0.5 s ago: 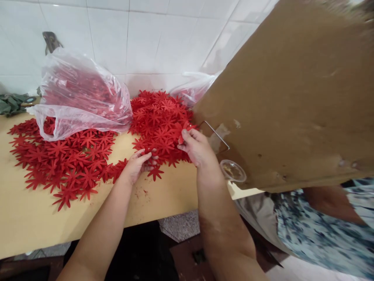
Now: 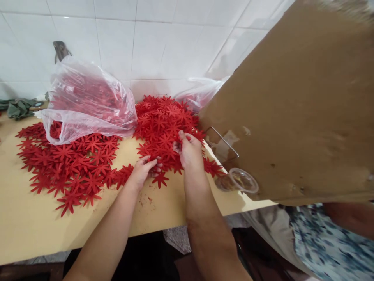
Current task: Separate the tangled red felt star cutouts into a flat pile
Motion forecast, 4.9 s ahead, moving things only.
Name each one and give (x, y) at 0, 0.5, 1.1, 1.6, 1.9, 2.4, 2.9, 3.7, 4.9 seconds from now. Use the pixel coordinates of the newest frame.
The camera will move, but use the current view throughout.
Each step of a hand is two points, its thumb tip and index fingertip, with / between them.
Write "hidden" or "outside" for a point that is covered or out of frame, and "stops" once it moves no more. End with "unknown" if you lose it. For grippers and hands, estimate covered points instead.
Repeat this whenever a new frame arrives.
left hand: (158, 161)/(160, 159) (159, 161)/(160, 160) (158, 161)/(159, 159) (157, 159)/(159, 159) (146, 152)/(159, 152) (144, 150)/(162, 152) (159, 158)/(159, 156) (161, 160)/(158, 160) (158, 157)/(155, 156)
right hand: (179, 130)/(181, 139) (174, 136)/(175, 143) (192, 126)/(190, 137) (182, 132)/(186, 125) (150, 163)/(153, 151) (153, 159)/(153, 152) (159, 156)/(159, 152) (177, 143)/(176, 149) (174, 144)/(174, 154)

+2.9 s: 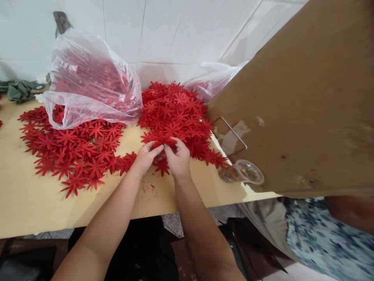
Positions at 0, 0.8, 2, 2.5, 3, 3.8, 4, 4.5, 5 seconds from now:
left hand: (165, 145)/(164, 144) (166, 147)/(163, 148) (163, 145)/(160, 144) (160, 145)/(159, 143) stops
right hand: (164, 143)/(165, 139) (184, 131)/(183, 137) (181, 131)/(180, 143) (182, 133)/(180, 141) (178, 134)/(179, 136) (184, 118)/(189, 122) (193, 120)/(194, 120) (186, 115)/(192, 112) (188, 115)/(189, 114)

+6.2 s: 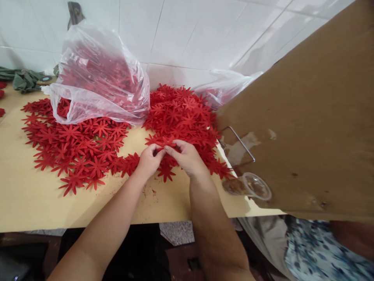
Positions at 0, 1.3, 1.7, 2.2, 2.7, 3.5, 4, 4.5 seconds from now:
stack of red felt stars: (131, 163) (131, 163) (140, 156) (152, 145) (153, 145) (164, 148) (167, 149) (167, 146)
left hand: (167, 150)/(164, 152) (125, 134)/(130, 137) (118, 135)/(122, 136) (160, 143)/(159, 142) (154, 139)/(154, 141) (170, 155)/(171, 150) (166, 151)/(164, 154) (160, 144)/(160, 150)
right hand: (165, 147)/(166, 148) (152, 157)/(149, 147) (147, 158)/(142, 156) (160, 145)/(152, 151) (157, 149)/(156, 156) (169, 146)/(169, 148) (183, 144)/(184, 147) (184, 144)/(181, 146)

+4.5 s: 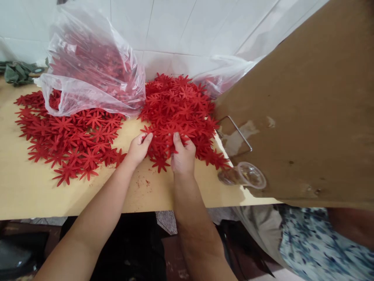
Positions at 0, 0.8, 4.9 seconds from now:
left hand: (153, 134)/(153, 141) (160, 138)/(159, 137) unknown
right hand: (176, 133)/(174, 136) (162, 136)/(160, 134) (110, 155)/(112, 147)

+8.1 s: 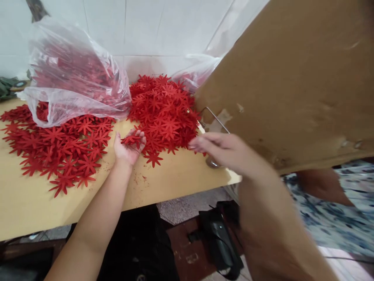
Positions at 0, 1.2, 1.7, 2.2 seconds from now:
stack of red felt stars: (132, 141) (130, 139) (135, 140) (140, 142)
left hand: (118, 132)/(133, 130) (117, 131)/(132, 128) (122, 133)/(137, 129) (133, 135)/(143, 129)

